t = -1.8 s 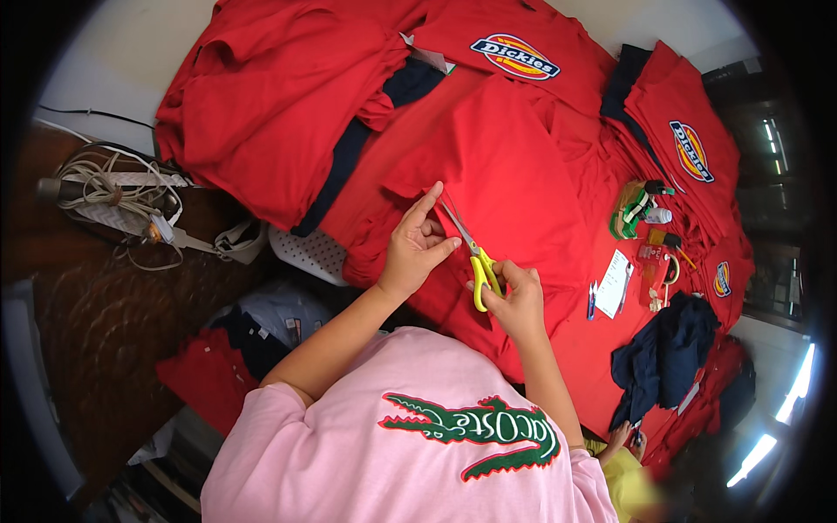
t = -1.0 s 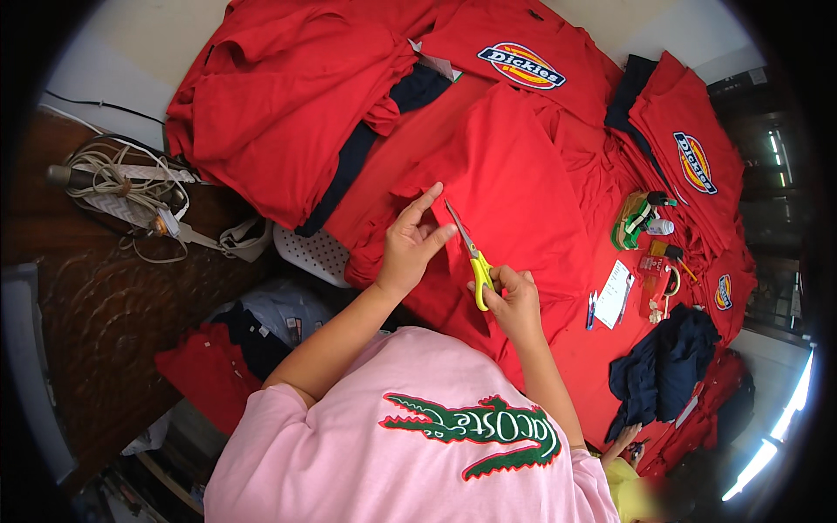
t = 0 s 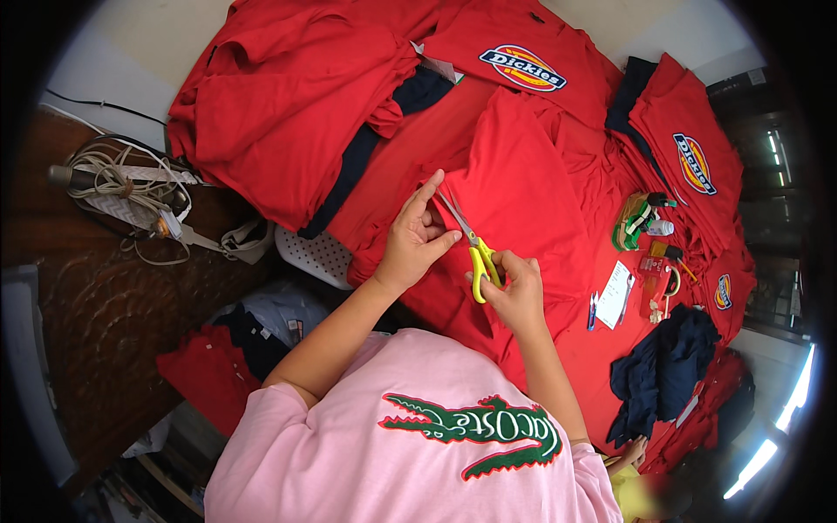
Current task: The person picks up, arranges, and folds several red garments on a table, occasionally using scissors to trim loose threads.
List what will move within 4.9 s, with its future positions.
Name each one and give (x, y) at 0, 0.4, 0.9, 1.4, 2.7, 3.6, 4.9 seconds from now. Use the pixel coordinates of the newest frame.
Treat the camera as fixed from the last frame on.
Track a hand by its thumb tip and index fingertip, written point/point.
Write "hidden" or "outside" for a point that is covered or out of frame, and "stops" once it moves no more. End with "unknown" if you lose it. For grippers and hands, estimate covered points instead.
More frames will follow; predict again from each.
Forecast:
yellow-handled scissors: (476, 248) (472, 255) (471, 249) (476, 246) (582, 354) stops
red V-neck Dickies shirt: (513, 203) (510, 202) (510, 207) (514, 205) (561, 236) (617, 291) (500, 235)
left hand: (457, 236)/(438, 172) (441, 221)/(423, 168) (447, 231)/(425, 169) (451, 238)/(431, 175) (524, 324)/(545, 271) (511, 60)/(548, 58) (354, 278)/(354, 265)
right hand: (473, 278)/(492, 269) (468, 282)/(489, 275) (469, 278)/(487, 273) (477, 272)/(492, 270) (515, 307)/(581, 264) (768, 347)/(779, 318) (552, 365)/(561, 359)

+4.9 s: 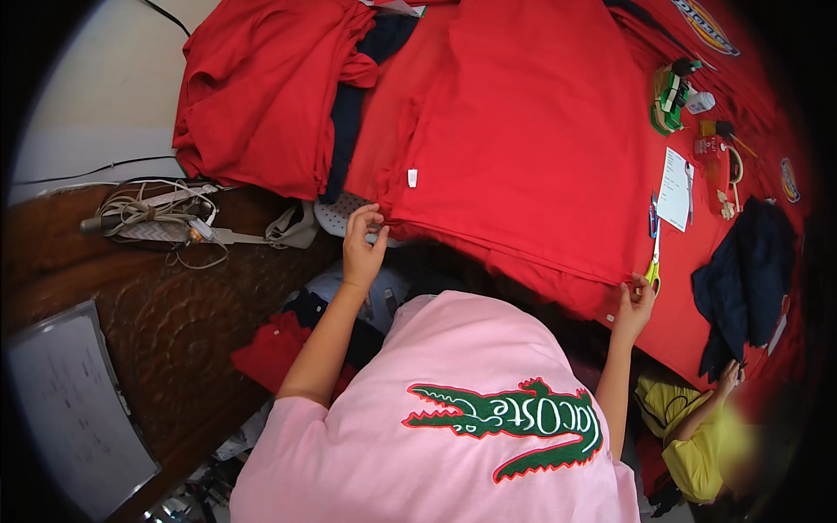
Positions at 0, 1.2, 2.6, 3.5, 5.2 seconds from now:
red V-neck Dickies shirt: (523, 144) (538, 133) (547, 117) (537, 124) (517, 154)
left hand: (386, 228)/(381, 215) (441, 212)/(413, 149) (464, 207)/(428, 133) (389, 191)/(372, 163) (515, 130)/(539, 136)
right hand: (626, 284)/(634, 275) (561, 271)/(575, 252) (542, 246)/(546, 240) (539, 245)/(543, 238) (534, 168)/(584, 72)

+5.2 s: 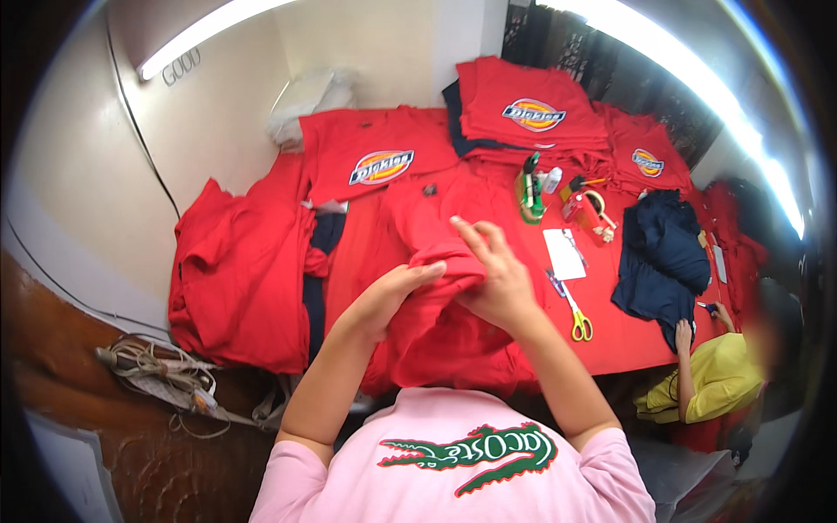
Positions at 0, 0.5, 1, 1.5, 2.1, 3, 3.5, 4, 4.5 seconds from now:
red V-neck Dickies shirt: (442, 281) (409, 321) (422, 321) (562, 325) (622, 335) (544, 198) (441, 336) (448, 310) (454, 302)
left hand: (437, 265)/(450, 266) (375, 296)/(381, 287) (391, 298)/(421, 290) (395, 347)/(352, 321) (316, 290)/(280, 283) (309, 291)/(261, 253) (369, 461)/(341, 442) (431, 385)/(430, 365) (415, 268)/(415, 259)
right hand: (455, 287)/(459, 219) (432, 266)/(402, 268) (527, 305)/(509, 297) (691, 307)/(700, 296) (752, 279)/(744, 262) (730, 222)/(737, 197) (550, 442)/(550, 434) (514, 366)/(511, 348) (512, 241)/(514, 232)

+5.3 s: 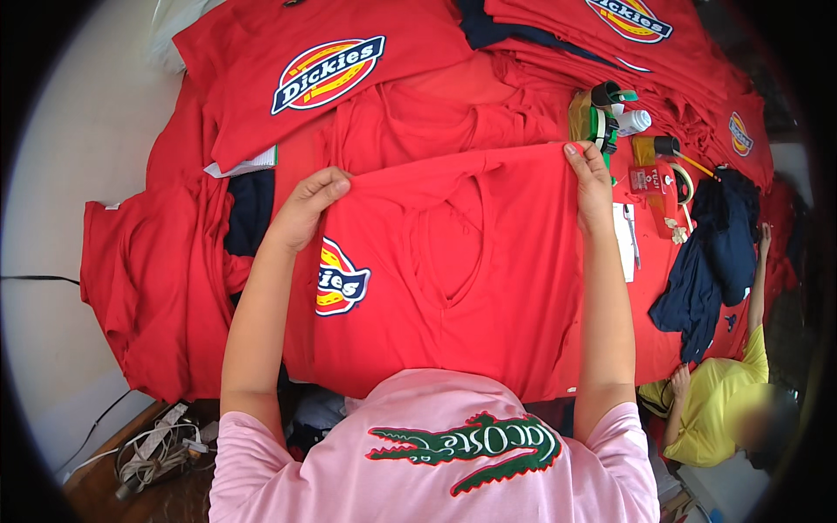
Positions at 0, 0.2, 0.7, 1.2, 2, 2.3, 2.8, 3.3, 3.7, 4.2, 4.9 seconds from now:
red V-neck Dickies shirt: (445, 294) (443, 292) (445, 302) (445, 302) (441, 313) (441, 312) (444, 316) (443, 319) (443, 320) (443, 321) (449, 312)
blue thread snips: (594, 287) (594, 287) (594, 287) (593, 285) (464, 312) (477, 303) (473, 305) (474, 305) (466, 304) (472, 311) (601, 306)
left hand: (351, 182)/(351, 195) (355, 180)/(348, 184) (423, 303)/(426, 288) (425, 320)/(428, 297) (437, 291)/(439, 289) (437, 291)/(439, 291) (444, 305)/(440, 296) (446, 306)/(441, 300) unknown
right hand: (565, 147)/(562, 149) (539, 151)/(549, 147) (517, 246)/(520, 229) (592, 295)/(600, 282) (456, 316)/(465, 304) (465, 308)/(472, 298) (460, 311)/(469, 304) (464, 309)/(468, 310) (467, 305)/(465, 307) (464, 315)/(472, 308) (593, 302)/(598, 300)

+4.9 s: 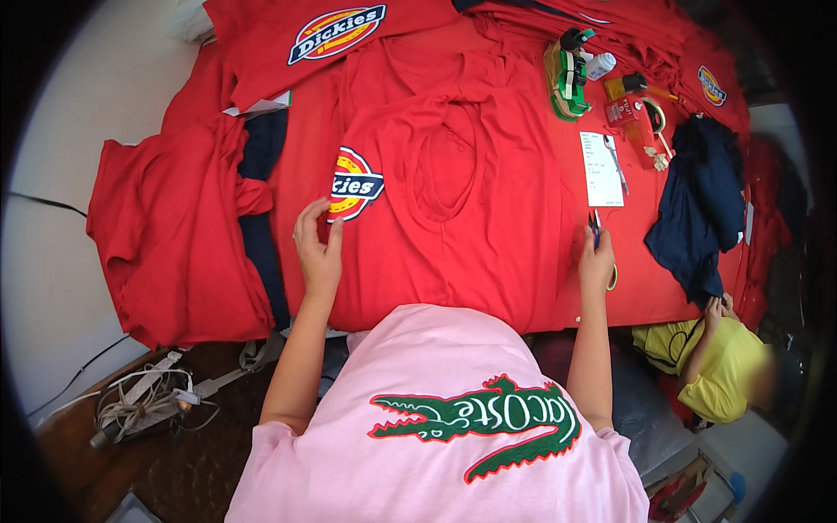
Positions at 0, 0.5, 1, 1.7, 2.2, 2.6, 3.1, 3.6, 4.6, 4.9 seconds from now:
red V-neck Dickies shirt: (451, 229) (445, 237) (444, 247) (444, 218) (437, 233) (467, 267) (675, 440) (567, 424) (450, 225) (454, 232)
blue thread snips: (596, 230) hidden hidden (587, 246) stops
left hand: (341, 220)/(329, 205) (342, 227)/(332, 221) (286, 208)/(294, 212) (432, 270)/(422, 231) (320, 314)/(308, 312) (400, 340)/(392, 337) (494, 462)/(503, 445) unknown
right hand: (588, 227)/(593, 229) (571, 225)/(581, 222) (590, 219)/(591, 231) (447, 275)/(450, 234) (542, 281)/(553, 252) (463, 320)/(436, 293) (712, 477)/(725, 481) unknown

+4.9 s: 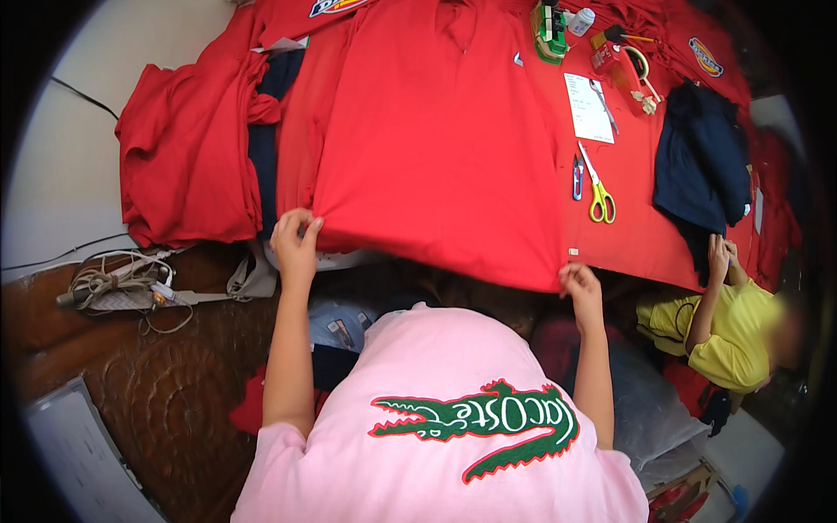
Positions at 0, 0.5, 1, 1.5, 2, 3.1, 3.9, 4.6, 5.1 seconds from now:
red V-neck Dickies shirt: (442, 150) (441, 139) (441, 139) (443, 135) (439, 128) (437, 120) (437, 122) (443, 126) (430, 113)
blue thread snips: (577, 178) (577, 178) (577, 178) (584, 174) (579, 177) (469, 120) (482, 122) hidden hidden
left hand: (319, 221)/(310, 222) (395, 205)/(391, 178) (394, 152)/(378, 120) (442, 124)/(438, 116) (441, 111)/(440, 107) (432, 116)/(429, 113) (434, 119)/(431, 119) (433, 89)/(423, 71) (399, 33)/(402, 49)
right hand: (563, 277)/(561, 273) (529, 214)/(532, 195) (566, 185)/(573, 168) (582, 180)/(590, 170) (577, 179)/(583, 171) (452, 124)/(460, 130) (466, 122)/(467, 132) (536, 101)/(549, 96) (490, 37)/(479, 45)

